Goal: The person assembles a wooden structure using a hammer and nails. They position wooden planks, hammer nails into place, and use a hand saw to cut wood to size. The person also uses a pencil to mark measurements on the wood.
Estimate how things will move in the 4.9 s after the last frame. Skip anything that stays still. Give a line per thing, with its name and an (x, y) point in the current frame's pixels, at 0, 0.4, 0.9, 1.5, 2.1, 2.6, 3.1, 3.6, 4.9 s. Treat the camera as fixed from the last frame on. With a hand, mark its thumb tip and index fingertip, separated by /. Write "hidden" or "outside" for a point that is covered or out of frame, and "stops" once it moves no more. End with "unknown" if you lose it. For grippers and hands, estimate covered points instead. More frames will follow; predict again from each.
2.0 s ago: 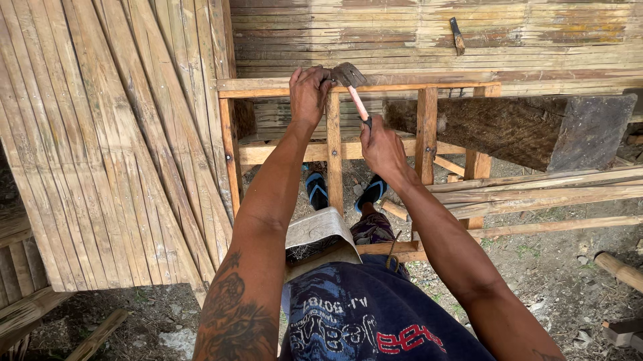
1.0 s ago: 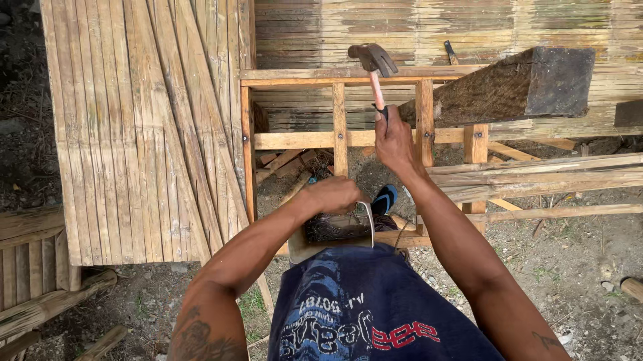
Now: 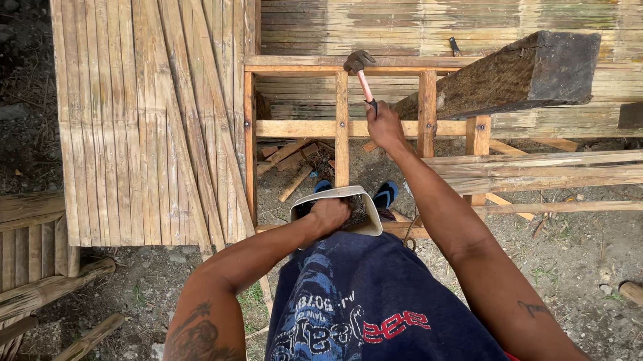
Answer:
claw hammer with pink and black handle: (364, 83) (378, 112) (436, 96) (449, 89) (447, 95) (462, 98) (432, 89) (450, 96) (540, 88)
small metal nail: hidden hidden (388, 129) (414, 79) (431, 65) hidden hidden hidden hidden
left hand: (338, 213)/(341, 208) (326, 218)/(333, 209) (391, 131)/(390, 131) (414, 81)/(417, 75) (430, 65)/(430, 61) (418, 72)/(417, 62) (413, 75)/(416, 62) (410, 68)/(415, 55) (483, 62)/(484, 59)
right hand: (369, 107)/(372, 111) (380, 136)/(382, 144) (422, 126)/(413, 132) (430, 113)/(436, 118) (426, 112)/(435, 112) (434, 114)/(441, 115) (420, 113)/(429, 109) (419, 106)/(427, 105) (540, 110)/(527, 120)

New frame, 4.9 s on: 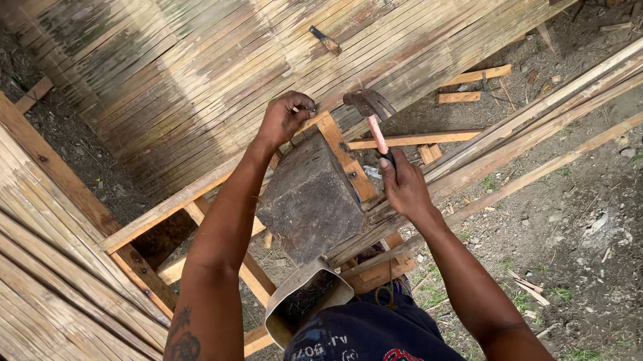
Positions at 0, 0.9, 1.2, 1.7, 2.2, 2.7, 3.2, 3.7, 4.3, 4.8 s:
claw hammer with pink and black handle: (375, 127) (363, 124) (347, 122) (353, 142) (381, 113) (367, 144) (419, 177) (455, 224) (449, 229) (410, 201)
bundle of bamboo slats: (522, 132) (522, 132) (522, 132) (522, 132) (522, 132) (522, 132) (522, 132) (485, 139) (496, 144) (492, 146)
left hand: (312, 115)/(312, 109) (317, 128)/(312, 110) (315, 124)/(307, 109) (317, 125)/(306, 110) (302, 134)/(294, 115) (299, 132)/(293, 118) (310, 210)/(323, 182) (376, 237)/(380, 215) (380, 244)/(382, 224) (371, 219)/(372, 199)
right hand: (382, 160)/(383, 163) (370, 154)/(372, 153) (362, 152)/(364, 155) (362, 155)/(363, 150) (374, 159)/(371, 154) (365, 156)/(365, 152) (399, 203)/(401, 197) (430, 232)/(432, 229) (425, 239)/(427, 236) (400, 224)/(414, 206)

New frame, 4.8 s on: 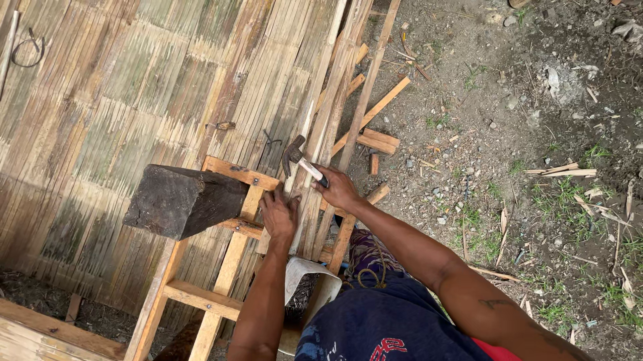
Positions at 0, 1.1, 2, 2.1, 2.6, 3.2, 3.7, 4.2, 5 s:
claw hammer with pink and black handle: (306, 165) (308, 165) (329, 152) (335, 150) (351, 145) (348, 148) (189, 241) outside (169, 291)
long bamboo slat: hidden hidden hidden hidden hidden hidden (243, 197) (138, 259) (182, 226)
bundle of bamboo slats: (330, 90) (340, 89) (347, 93) (349, 91) (348, 100) (343, 93) (348, 76) stops
left hand: (291, 198)/(280, 185) (290, 191)/(286, 182) (310, 197)/(306, 194) (314, 200)/(307, 197) (320, 209)/(319, 199) (304, 194)/(290, 183) (201, 301)/(175, 298) outside (307, 318)/(301, 304)
right hand: (312, 185)/(316, 168) (305, 185)/(312, 172) (324, 171)/(331, 156) (328, 170)/(333, 157) (344, 169)/(348, 161) (336, 162)/(344, 161) (212, 237)/(187, 238) (134, 337)/(118, 356) (183, 279)/(167, 286)

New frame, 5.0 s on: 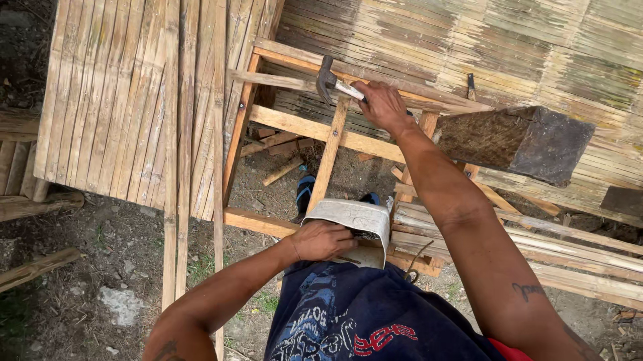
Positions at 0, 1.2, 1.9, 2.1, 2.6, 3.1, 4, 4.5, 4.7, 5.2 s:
claw hammer with pink and black handle: (346, 88) (362, 83) (353, 77) (313, 62) (278, 57) (278, 51) (345, 83) (265, 51) (275, 26) (339, 90)
long bamboo slat: (427, 104) (430, 102) (427, 97) (419, 94) (419, 95) (421, 97) (434, 106) stops
left hand: (339, 247)/(351, 239) (270, 63)/(267, 56) (258, 54)/(256, 49) (261, 51)/(257, 48) (261, 52)/(257, 49) (280, 60)/(246, 42) (318, 136)/(318, 135) (338, 235)/(346, 228) (344, 231)/(346, 223) (343, 226)/(347, 216)
right hand: (359, 103)/(352, 85) (374, 101)/(369, 85) (361, 92)/(358, 77) (318, 88)/(321, 73) (291, 80)/(297, 79) (294, 79)/(299, 78) (346, 107)/(351, 102) (278, 66)/(280, 59) (282, 63)/(287, 61) (346, 115)/(351, 119)

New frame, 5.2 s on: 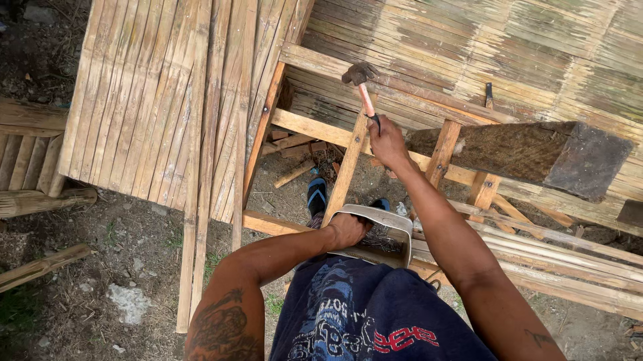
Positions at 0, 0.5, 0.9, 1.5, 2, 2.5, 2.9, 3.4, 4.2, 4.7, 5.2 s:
claw hammer with pink and black handle: (365, 96) (415, 127) (423, 114) (418, 121) (411, 115) (398, 111) (394, 102) (422, 133) (467, 150) (463, 141) (464, 153)
long bamboo slat: (457, 115) (457, 115) (457, 115) (457, 115) (458, 119) (458, 118) (459, 116) (459, 117) (468, 117) stops
small metal nail: hidden hidden (385, 144) (363, 101) (375, 87) (374, 86) hidden hidden hidden hidden hidden
left hand: (359, 232)/(364, 222) (364, 237)/(369, 231) (383, 143)/(385, 124) (358, 107)/(363, 100) (374, 87)/(377, 84) (370, 89)/(373, 81) (364, 91)/(361, 84) (363, 90)/(361, 82) (439, 118)/(445, 112) (455, 116)/(458, 113) (442, 123)/(447, 94)
right hand: (371, 122)/(375, 126) (412, 151)/(412, 158) (404, 146)/(403, 147) (404, 148)/(410, 154) (402, 136)/(409, 128) (401, 145)/(404, 141) (397, 132)/(400, 125) (406, 123)/(408, 118) (447, 170)/(449, 170) (446, 163)/(449, 165) (442, 173)/(444, 176)

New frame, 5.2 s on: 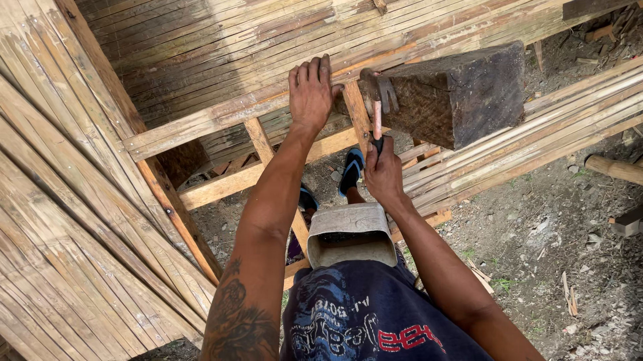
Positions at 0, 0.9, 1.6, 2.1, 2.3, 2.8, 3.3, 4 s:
claw hammer with pink and black handle: (378, 112) (373, 86) (338, 152) (328, 151) (274, 122) (300, 125) (390, 153) (457, 78)
long bamboo slat: (359, 73) (356, 70) (343, 95) stops
small metal nail: hidden hidden hidden hidden hidden (258, 158) (301, 146) (411, 43)
left hand: (339, 88)/(322, 57) (340, 85)/(323, 57) (335, 249)/(337, 248) (337, 238)/(338, 218) (342, 257)/(351, 241) (259, 161)/(255, 152) (302, 148)/(299, 140) (408, 48)/(411, 40)
right hand: (371, 147)/(375, 145) (358, 130)/(362, 119) (343, 179)/(349, 170) (324, 192)/(315, 172) (292, 144)/(297, 138) (314, 167)/(312, 155) (404, 190)/(398, 182) (463, 115)/(462, 114)

